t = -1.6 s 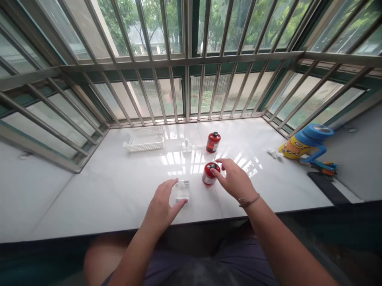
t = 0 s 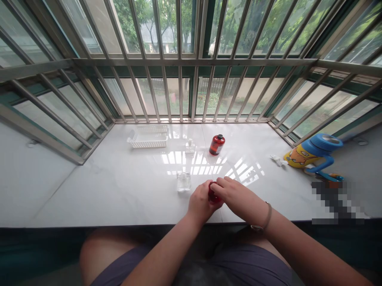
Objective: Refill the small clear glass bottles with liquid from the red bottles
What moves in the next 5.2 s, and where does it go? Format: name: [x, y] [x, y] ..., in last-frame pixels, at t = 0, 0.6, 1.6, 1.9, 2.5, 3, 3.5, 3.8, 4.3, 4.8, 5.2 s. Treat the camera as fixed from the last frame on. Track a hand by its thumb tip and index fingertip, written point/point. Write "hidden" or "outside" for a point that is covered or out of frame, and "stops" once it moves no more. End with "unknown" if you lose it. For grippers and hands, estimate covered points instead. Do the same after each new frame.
red bottle with white label: [215, 195] [215, 194] [215, 193] [215, 193] [218, 191] [218, 186] [218, 186] [218, 185] [218, 180] stops
small black bottle cap: hidden [215, 185] [226, 185] [229, 199] [241, 177] [244, 184] stops
square clear glass bottle: [183, 184] [183, 184] [183, 184] [183, 184] [183, 184] [183, 184] [183, 184] [183, 184] [183, 184] [187, 195] [187, 197]
white pump dispenser with tube: [183, 177] [183, 177] [183, 177] [183, 177] [183, 177] [183, 177] [183, 177] [183, 177] [183, 177] [190, 190] [191, 192]
left hand: [220, 199]/[213, 182] [217, 198]/[212, 182] [222, 200]/[212, 181] [219, 199]/[212, 181] [228, 202]/[213, 179] [219, 201]/[210, 182] [182, 217]/[180, 226] [181, 212]/[179, 222] [186, 188]/[176, 173] [189, 199]/[187, 186] [191, 203]/[188, 188]
right hand: [224, 194]/[215, 195] [220, 192]/[217, 188] [226, 192]/[225, 180] [228, 210]/[225, 194] [238, 179]/[241, 176] [241, 183]/[241, 178] [242, 184]/[240, 179] [218, 195]/[228, 175] [224, 188]/[236, 175] [188, 197]/[191, 190] [187, 193]/[195, 197]

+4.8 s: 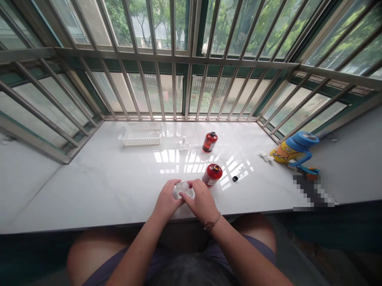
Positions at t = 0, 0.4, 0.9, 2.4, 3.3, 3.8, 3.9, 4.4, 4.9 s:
white pump dispenser with tube: [184, 187] [185, 189] [185, 190] [186, 187] [187, 188] [190, 182] [192, 179] stops
left hand: [183, 195]/[181, 183] [185, 199]/[182, 185] [187, 200]/[183, 185] [183, 198]/[182, 184] [184, 198]/[182, 184] [188, 200]/[182, 183] stops
right hand: [182, 193]/[186, 187] [181, 189]/[189, 193] [184, 194]/[182, 191] [186, 195]/[191, 178] [185, 194]/[190, 177] [188, 189]/[196, 175] [190, 187]/[197, 173] [192, 189]/[194, 176] [191, 187]/[194, 174]

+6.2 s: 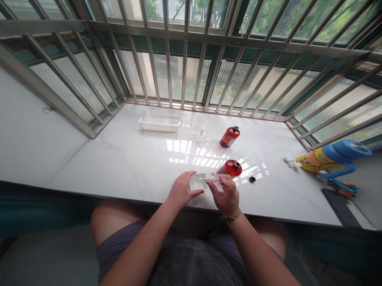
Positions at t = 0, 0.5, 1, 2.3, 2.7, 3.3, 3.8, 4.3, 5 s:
white pump dispenser with tube: [215, 180] [216, 180] [215, 179] [217, 179] [216, 179] [217, 179] [231, 182] [285, 180] [269, 178]
right hand: [210, 184]/[219, 179] [210, 184]/[218, 180] [209, 184]/[220, 177] [212, 185]/[221, 180] [211, 185]/[221, 178] [211, 186]/[222, 179] [224, 187]/[240, 180] [282, 175]/[296, 173] [264, 172]/[272, 174]

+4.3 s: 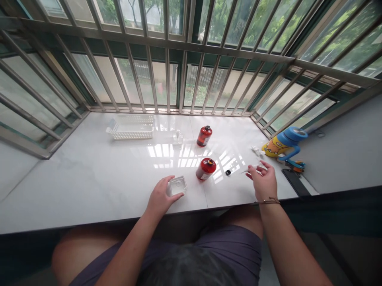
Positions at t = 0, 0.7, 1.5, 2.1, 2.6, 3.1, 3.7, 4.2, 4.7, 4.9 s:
red bottle with white label: [206, 169] [206, 169] [206, 169] [206, 168] [198, 174] [198, 174] [198, 174] [191, 166] [142, 161] [154, 174]
square clear glass bottle: [177, 186] [176, 187] [176, 186] [177, 189] [171, 192] [189, 208] [216, 198] [228, 192] [224, 189] [218, 186]
white pump dispenser with tube: [252, 169] [241, 170] stops
left hand: [180, 192]/[174, 178] [180, 192]/[174, 177] [180, 192]/[174, 177] [179, 197]/[173, 178] [174, 201]/[168, 184] [192, 223]/[186, 195] [198, 187]/[188, 164] [200, 172]/[191, 158] [155, 168]/[140, 151] [165, 182]/[154, 164]
right hand: [248, 165]/[260, 162] [237, 165]/[244, 165] [244, 166]/[251, 167] [202, 178]/[215, 160] [203, 183]/[213, 167] [189, 223]/[194, 192] [211, 211]/[220, 189] [222, 203]/[234, 185] [220, 200]/[230, 183] [213, 198]/[224, 180]

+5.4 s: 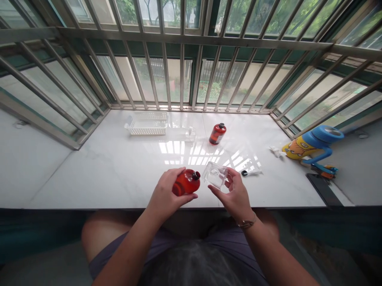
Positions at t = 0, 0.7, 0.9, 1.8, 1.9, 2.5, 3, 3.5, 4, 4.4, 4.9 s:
red bottle with white label: [186, 183] [186, 177] [182, 171] [184, 178] stops
left hand: [195, 195]/[186, 170] [193, 190]/[189, 163] [189, 185]/[187, 159] [188, 190]/[189, 166] [188, 191]/[189, 167] stops
right hand: [211, 187]/[223, 169] [211, 185]/[221, 167] [210, 187]/[220, 168] [210, 194]/[215, 172] [210, 194]/[214, 173] [212, 192]/[213, 170] [212, 189]/[210, 168] stops

